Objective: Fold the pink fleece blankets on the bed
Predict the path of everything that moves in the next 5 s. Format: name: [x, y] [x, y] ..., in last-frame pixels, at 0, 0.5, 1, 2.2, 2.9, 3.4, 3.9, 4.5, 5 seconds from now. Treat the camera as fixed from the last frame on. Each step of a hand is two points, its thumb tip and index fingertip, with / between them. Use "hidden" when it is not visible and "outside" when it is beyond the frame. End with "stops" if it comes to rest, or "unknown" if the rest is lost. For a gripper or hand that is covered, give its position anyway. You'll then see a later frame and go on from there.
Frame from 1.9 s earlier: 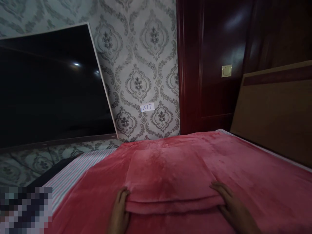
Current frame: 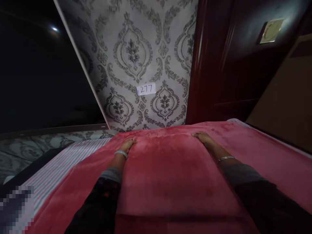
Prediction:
small folded pink fleece blanket: [170, 168] [171, 169] [170, 165] [169, 173] [168, 175] [168, 176] [169, 176] [171, 172] [171, 172]
right hand: [188, 132]/[193, 136] [197, 141]/[194, 139] [216, 183]/[210, 167] [214, 169]/[211, 154] [173, 146]/[173, 142] [189, 141]/[189, 141] [191, 140]/[196, 138] [181, 137]/[181, 130] [170, 146]/[168, 141]

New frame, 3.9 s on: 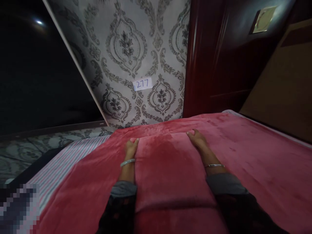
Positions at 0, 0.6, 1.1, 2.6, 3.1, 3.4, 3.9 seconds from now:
left hand: [138, 138]/[136, 140] [144, 136]/[143, 132] [165, 143]/[164, 136] [169, 174]/[165, 157] [150, 176]/[145, 161] [136, 186]/[130, 172] [175, 199]/[171, 177]
right hand: [188, 132]/[193, 130] [179, 129]/[178, 124] [168, 139]/[166, 134] [176, 168]/[172, 155] [199, 167]/[196, 154] [218, 172]/[213, 158] [179, 191]/[171, 174]

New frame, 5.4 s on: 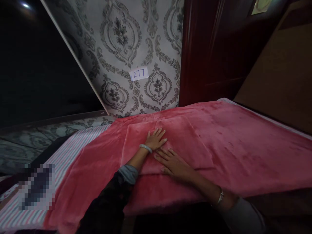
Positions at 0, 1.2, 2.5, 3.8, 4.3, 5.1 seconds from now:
left hand: [166, 139]/[165, 131] [175, 132]/[176, 126] [150, 137]/[152, 130] [159, 130]/[162, 125] [174, 133]/[174, 127] [192, 130]/[186, 122]
right hand: [160, 169]/[153, 156] [186, 180]/[178, 164] [155, 195]/[146, 175] [167, 155]/[161, 146] [178, 169]/[172, 154] [189, 164]/[185, 149]

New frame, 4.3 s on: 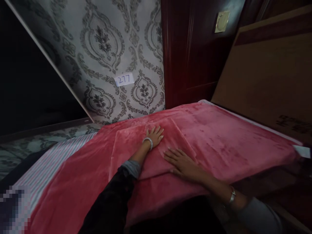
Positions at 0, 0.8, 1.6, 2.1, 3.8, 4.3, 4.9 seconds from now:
small folded pink fleece blanket: [150, 148] [150, 148] [150, 148] [151, 149] [140, 169] [139, 170] [145, 163]
left hand: [162, 136]/[163, 129] [178, 130]/[174, 123] [157, 131]/[154, 125] [125, 141]/[120, 137] [111, 155]/[104, 146] [121, 158]/[120, 148] [127, 157]/[127, 149]
right hand: [169, 170]/[162, 156] [178, 164]/[174, 149] [184, 161]/[177, 148] [173, 135]/[174, 128] unknown

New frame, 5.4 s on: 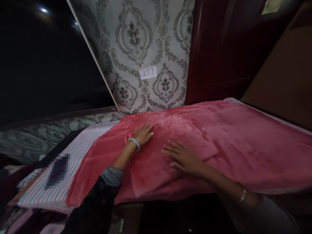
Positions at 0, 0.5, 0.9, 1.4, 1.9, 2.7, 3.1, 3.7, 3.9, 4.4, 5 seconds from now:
left hand: [153, 134]/[153, 126] [164, 132]/[165, 125] [164, 130]/[164, 124] [187, 124]/[187, 119] [187, 124]/[187, 120] [170, 130]/[170, 124] [170, 129]/[170, 123] [157, 136]/[158, 129] [157, 136]/[158, 129] [149, 130]/[152, 126] [145, 139]/[146, 133]
right hand: [168, 167]/[160, 153] [174, 171]/[167, 155] [182, 178]/[176, 160] [186, 144]/[189, 132] [199, 153]/[202, 140] [179, 153]/[177, 141] [195, 170]/[191, 154] [164, 154]/[161, 144] [172, 161]/[167, 150] [176, 172]/[170, 159] [151, 174]/[146, 161]

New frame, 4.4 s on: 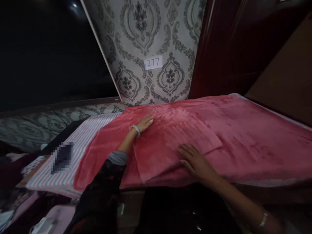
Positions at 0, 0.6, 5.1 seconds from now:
left hand: [153, 121]/[155, 117] [148, 130]/[149, 124] unknown
right hand: [179, 160]/[173, 149] [154, 162]/[149, 150] unknown

